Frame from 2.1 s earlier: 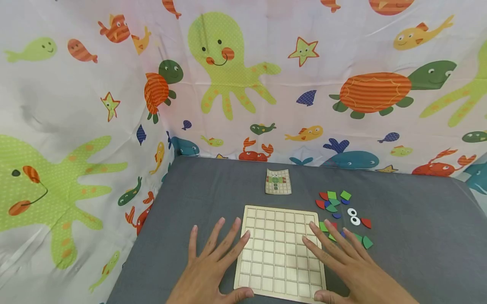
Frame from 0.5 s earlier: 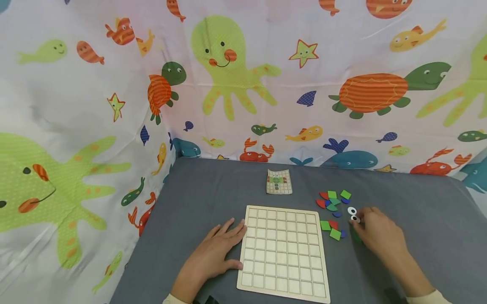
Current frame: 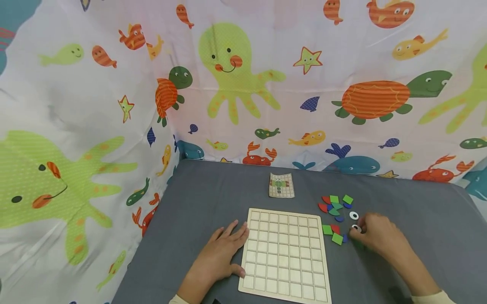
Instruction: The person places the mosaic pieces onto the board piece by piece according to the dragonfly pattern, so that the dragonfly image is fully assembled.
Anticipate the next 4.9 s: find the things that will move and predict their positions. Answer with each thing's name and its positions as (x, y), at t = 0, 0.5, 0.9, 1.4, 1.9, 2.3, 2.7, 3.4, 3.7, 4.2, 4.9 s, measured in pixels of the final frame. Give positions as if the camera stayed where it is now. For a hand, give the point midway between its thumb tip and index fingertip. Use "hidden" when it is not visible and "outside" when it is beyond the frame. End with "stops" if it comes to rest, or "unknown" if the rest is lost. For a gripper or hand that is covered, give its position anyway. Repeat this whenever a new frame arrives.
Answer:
white round eye piece: (355, 228) (343, 227) (308, 223) (279, 226) (274, 227) stops
right hand: (356, 229) (340, 227) (308, 223) (280, 226) (275, 226) (274, 228) (275, 228) (298, 217) (330, 212) (356, 218) (355, 219)

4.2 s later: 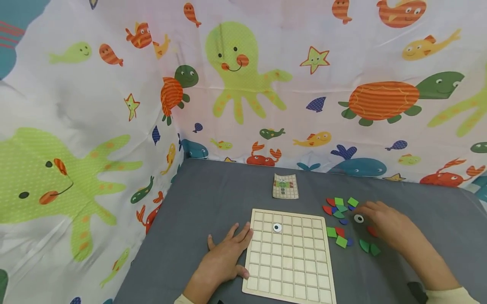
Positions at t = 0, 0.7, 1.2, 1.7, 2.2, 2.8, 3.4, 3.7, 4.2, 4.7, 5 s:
white round eye piece: (358, 219) (359, 220) (357, 219) (360, 219) (354, 217) (357, 217) (353, 218) (336, 218) (300, 225) (290, 229) (288, 228)
right hand: (361, 221) (360, 222) (355, 220) (357, 220) (353, 217) (355, 219) (354, 221) (337, 219) (302, 226) (293, 229) (291, 228)

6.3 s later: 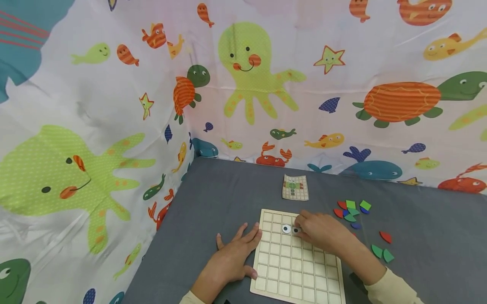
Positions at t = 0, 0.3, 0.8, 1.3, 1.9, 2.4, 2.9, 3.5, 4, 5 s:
right hand: (299, 232) (300, 233) (303, 235) (321, 243) (359, 242) (360, 248) (351, 239) (353, 215) (350, 212) (349, 212)

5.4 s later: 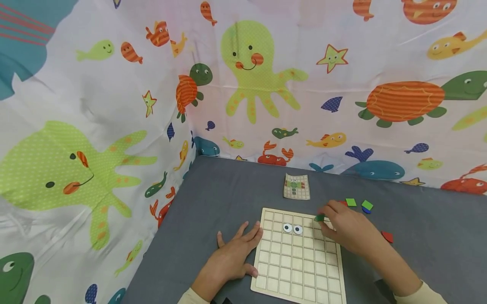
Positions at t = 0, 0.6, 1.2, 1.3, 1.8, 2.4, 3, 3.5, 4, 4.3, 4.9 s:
green quarter-circle piece: (320, 218) (289, 238) stops
right hand: (320, 220) (292, 236) (289, 239) (289, 239) (293, 242) (312, 238) (340, 230) (354, 228) (374, 232) (385, 236) (378, 254)

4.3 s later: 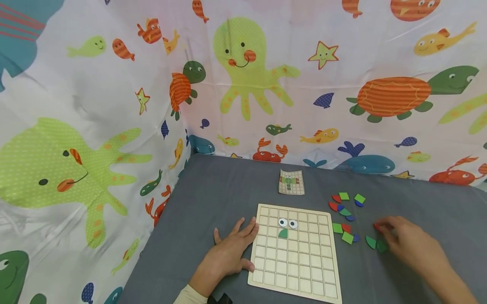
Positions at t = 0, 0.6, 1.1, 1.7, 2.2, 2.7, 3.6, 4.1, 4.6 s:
green quarter-circle piece: (371, 242) (370, 242) (368, 242) (358, 238) (328, 229) (301, 229) (292, 234) stops
right hand: (377, 228) (371, 246) (366, 244) (359, 237) (331, 230) (305, 229) (296, 234) (295, 234) (299, 232)

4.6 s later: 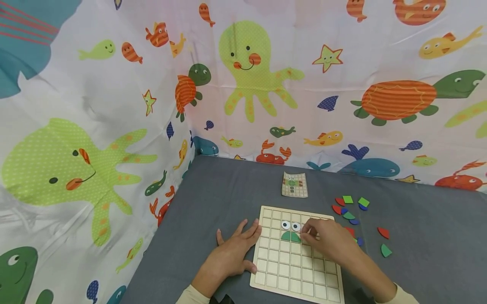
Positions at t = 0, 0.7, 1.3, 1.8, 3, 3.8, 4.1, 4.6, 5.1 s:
green quarter-circle piece: (386, 251) hidden hidden (385, 249) (354, 244) (295, 241) (287, 242) stops
right hand: (302, 234) (341, 237) (379, 245) (384, 255) (351, 242) (297, 242) (288, 243) (288, 245) (282, 246)

